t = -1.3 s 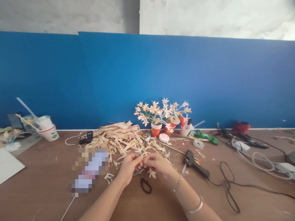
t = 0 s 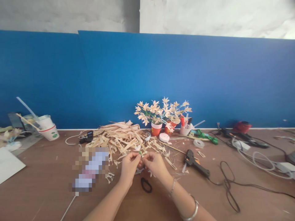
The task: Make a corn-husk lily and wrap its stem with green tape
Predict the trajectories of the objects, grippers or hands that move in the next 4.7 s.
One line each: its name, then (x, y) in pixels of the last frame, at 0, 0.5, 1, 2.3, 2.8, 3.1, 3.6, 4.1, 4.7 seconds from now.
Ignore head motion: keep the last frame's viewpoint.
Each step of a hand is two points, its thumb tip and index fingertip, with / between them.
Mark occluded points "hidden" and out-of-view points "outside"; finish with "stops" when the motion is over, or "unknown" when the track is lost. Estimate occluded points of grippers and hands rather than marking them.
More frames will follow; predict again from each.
corn-husk lily with green stem: (140, 153) (141, 153) (140, 152) (142, 159) (142, 158) (143, 157) (142, 155) (142, 157) (142, 158)
left hand: (141, 155)/(142, 156) (142, 154)/(142, 156) (143, 155)/(141, 159) (139, 158)/(138, 155) (145, 156)/(143, 159) (144, 158)/(142, 157) (142, 158)/(141, 150) (143, 160)/(142, 160) (142, 159)/(142, 158)
right hand: (144, 160)/(144, 162) (143, 158)/(143, 161) (142, 159)/(144, 163) (149, 156)/(145, 157) (147, 157)/(144, 158) (147, 157)/(144, 158) (146, 158)/(143, 161) (144, 162)/(143, 163) (147, 159)/(144, 161)

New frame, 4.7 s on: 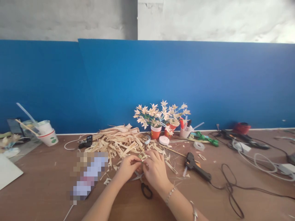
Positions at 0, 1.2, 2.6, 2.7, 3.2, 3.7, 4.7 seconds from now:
corn-husk lily with green stem: (142, 162) (141, 160) (141, 160) (141, 162) (141, 161) (141, 163) (144, 169)
right hand: (146, 163)/(144, 165) (145, 163)/(144, 164) (146, 165)/(142, 170) (145, 166)/(142, 172) (146, 165)/(144, 168) (144, 166)/(141, 171) (141, 167)/(141, 172)

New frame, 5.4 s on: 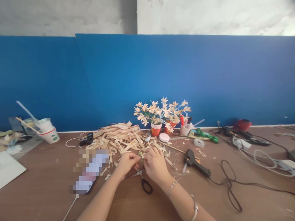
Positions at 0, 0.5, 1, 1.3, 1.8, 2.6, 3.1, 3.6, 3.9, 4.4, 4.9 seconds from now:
corn-husk lily with green stem: (142, 158) (142, 159) (141, 157) (144, 165) (141, 160) (142, 158) (144, 159) (142, 158) (143, 158) (142, 157) (144, 163)
left hand: (141, 158)/(139, 162) (142, 159)/(140, 163) (141, 158)/(140, 162) (142, 160)/(140, 164) (141, 160)/(139, 164) (143, 158)/(139, 164) (144, 158)/(142, 161) (142, 156)/(140, 160) (142, 157)/(141, 159) (141, 157)/(139, 160) (142, 157)/(136, 152)
right hand: (146, 161)/(144, 161) (145, 164)/(144, 165) (145, 161)/(142, 164) (143, 163)/(142, 170) (144, 164)/(143, 168) (144, 162)/(143, 164) (145, 159)/(145, 163) (144, 160)/(143, 164) (144, 160)/(142, 165) (145, 161)/(143, 163) (141, 161)/(142, 168)

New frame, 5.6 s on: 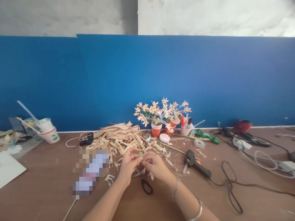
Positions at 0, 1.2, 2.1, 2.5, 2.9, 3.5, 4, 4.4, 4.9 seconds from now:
corn-husk lily with green stem: (143, 163) (144, 169) (137, 157) (142, 164) (142, 163) (142, 163) (144, 158) (143, 161) (142, 160)
black hot glue gun: (195, 163) (195, 163) (195, 163) (195, 163) (195, 163) (195, 163) (195, 163) (195, 162) (195, 155)
left hand: (143, 157)/(137, 151) (144, 161)/(143, 152) (139, 153)/(139, 155) (145, 159)/(145, 163) (145, 158)/(145, 162) (141, 158)/(144, 157) stops
right hand: (142, 161)/(143, 167) (144, 157)/(144, 160) (148, 153)/(149, 155) (146, 158)/(142, 151) (145, 156)/(146, 158) (145, 155)/(145, 159) (148, 157)/(146, 159) (203, 165)/(200, 155) (194, 157)/(192, 154)

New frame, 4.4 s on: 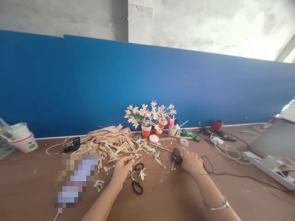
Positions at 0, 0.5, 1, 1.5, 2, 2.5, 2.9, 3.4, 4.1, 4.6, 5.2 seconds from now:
corn-husk lily with green stem: (133, 162) (133, 162) (132, 165) (131, 166) (132, 166) (132, 166) (132, 166) (132, 166) (132, 166) (133, 167) (134, 170)
black hot glue gun: (180, 159) (180, 152) (148, 165) (147, 164) (148, 163) (148, 163) (148, 164) (148, 163) (148, 164) (151, 168) (175, 159)
right hand: (187, 161)/(185, 153) (180, 154)/(178, 152) (149, 167)/(146, 167) (148, 167)/(147, 167) (149, 166)/(148, 166) (149, 166)/(148, 167) (148, 166)/(147, 167) (149, 165)/(148, 167) (148, 166)/(147, 167) (150, 170)/(151, 169) (170, 155)/(168, 154)

